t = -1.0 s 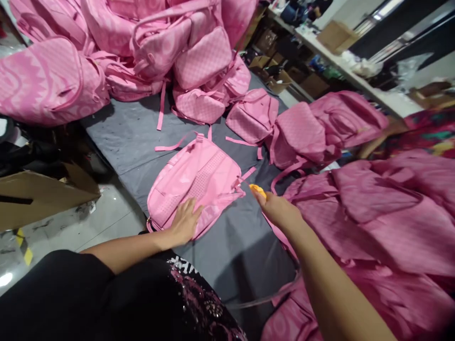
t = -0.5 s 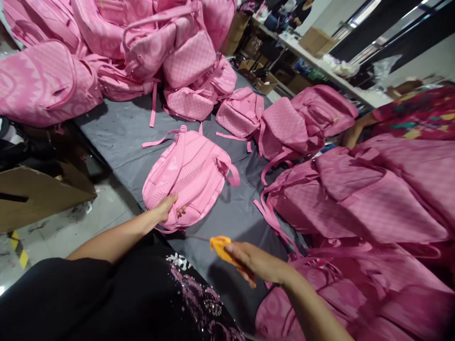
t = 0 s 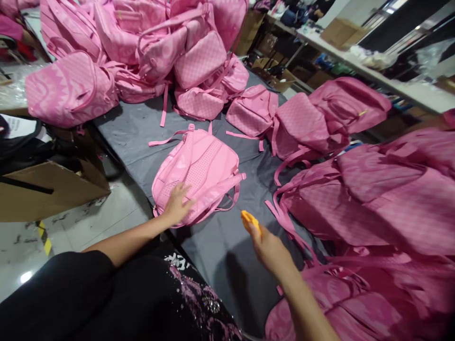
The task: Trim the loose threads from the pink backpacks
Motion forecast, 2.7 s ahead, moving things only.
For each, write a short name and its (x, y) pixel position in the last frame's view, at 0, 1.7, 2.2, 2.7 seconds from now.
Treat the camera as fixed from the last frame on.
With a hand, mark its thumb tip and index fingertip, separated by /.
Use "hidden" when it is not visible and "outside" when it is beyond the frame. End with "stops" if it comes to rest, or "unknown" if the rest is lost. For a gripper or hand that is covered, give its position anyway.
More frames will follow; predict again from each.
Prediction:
orange air blow gun: (250, 222) (206, 241) (186, 250) (193, 241)
left hand: (193, 200)/(191, 189) (174, 170)/(182, 177) (176, 184)/(178, 182) (198, 205)/(216, 196)
right hand: (249, 223)/(249, 229) (203, 247)/(203, 250) (183, 250)/(184, 255) (195, 238)/(184, 243)

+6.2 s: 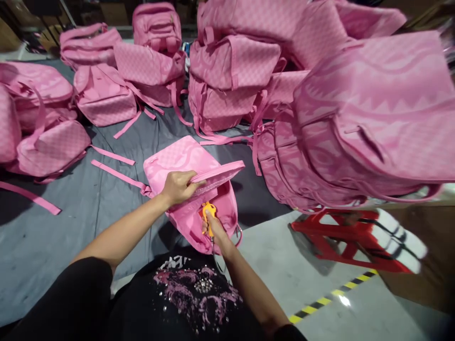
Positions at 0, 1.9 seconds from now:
left hand: (202, 180)/(194, 183) (214, 220)/(208, 209)

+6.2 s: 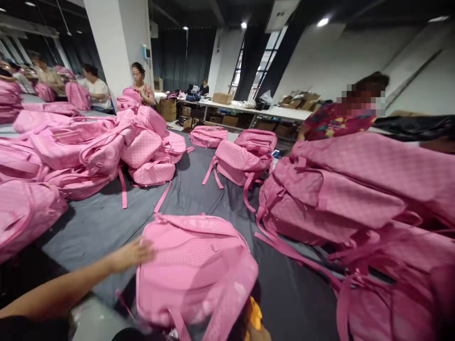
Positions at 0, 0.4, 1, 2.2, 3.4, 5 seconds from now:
orange air blow gun: (254, 314) (246, 330) outside (198, 237) (246, 271) outside
pink backpack: (196, 273) (185, 272) (146, 286) (168, 256) (172, 255) (180, 252)
left hand: (150, 234)/(152, 227) (157, 247)/(143, 235) (138, 276)/(127, 253) (150, 249)/(153, 247) (179, 285)/(180, 273) (146, 254)/(151, 262)

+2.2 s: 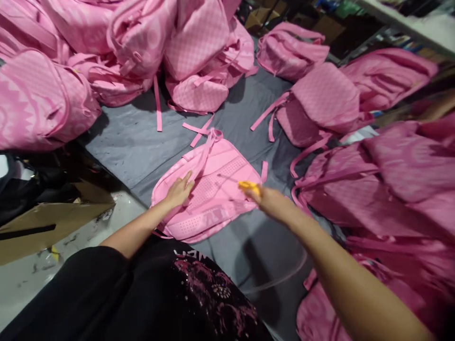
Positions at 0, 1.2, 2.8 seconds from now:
orange air blow gun: (250, 189) (296, 234) (218, 255)
pink backpack: (206, 192) (211, 193) (222, 194)
left hand: (191, 182)/(191, 180) (213, 217)/(214, 208) (186, 185)/(191, 193)
right hand: (243, 194)/(246, 196) (280, 246)/(282, 244) (214, 257)/(217, 259)

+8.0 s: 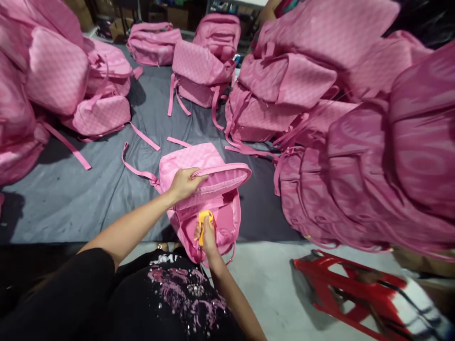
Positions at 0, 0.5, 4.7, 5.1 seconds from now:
orange air blow gun: (204, 223) (213, 228) (211, 216) (234, 222)
pink backpack: (200, 199) (203, 196) (258, 179) (258, 179)
pink backpack: hidden hidden (103, 205) (161, 207)
left hand: (206, 174)/(196, 181) (214, 173)/(202, 178) (171, 209)/(169, 206) (165, 210)/(147, 186)
right hand: (209, 214)/(201, 226) (210, 220)/(207, 233) (204, 218)/(207, 216) (232, 221)/(233, 220)

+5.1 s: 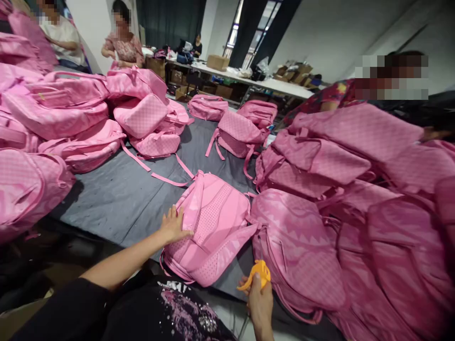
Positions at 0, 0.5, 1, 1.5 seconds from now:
orange air blow gun: (257, 275) (239, 226) (219, 202) (225, 213)
pink backpack: (210, 227) (198, 218) (194, 213) (193, 212)
left hand: (194, 235)/(182, 207) (167, 221)/(167, 205) (160, 203)/(167, 219) (177, 223)/(179, 210)
right hand: (256, 272)/(255, 274) (236, 223)/(236, 225) (209, 213)/(215, 216) (222, 216)/(228, 217)

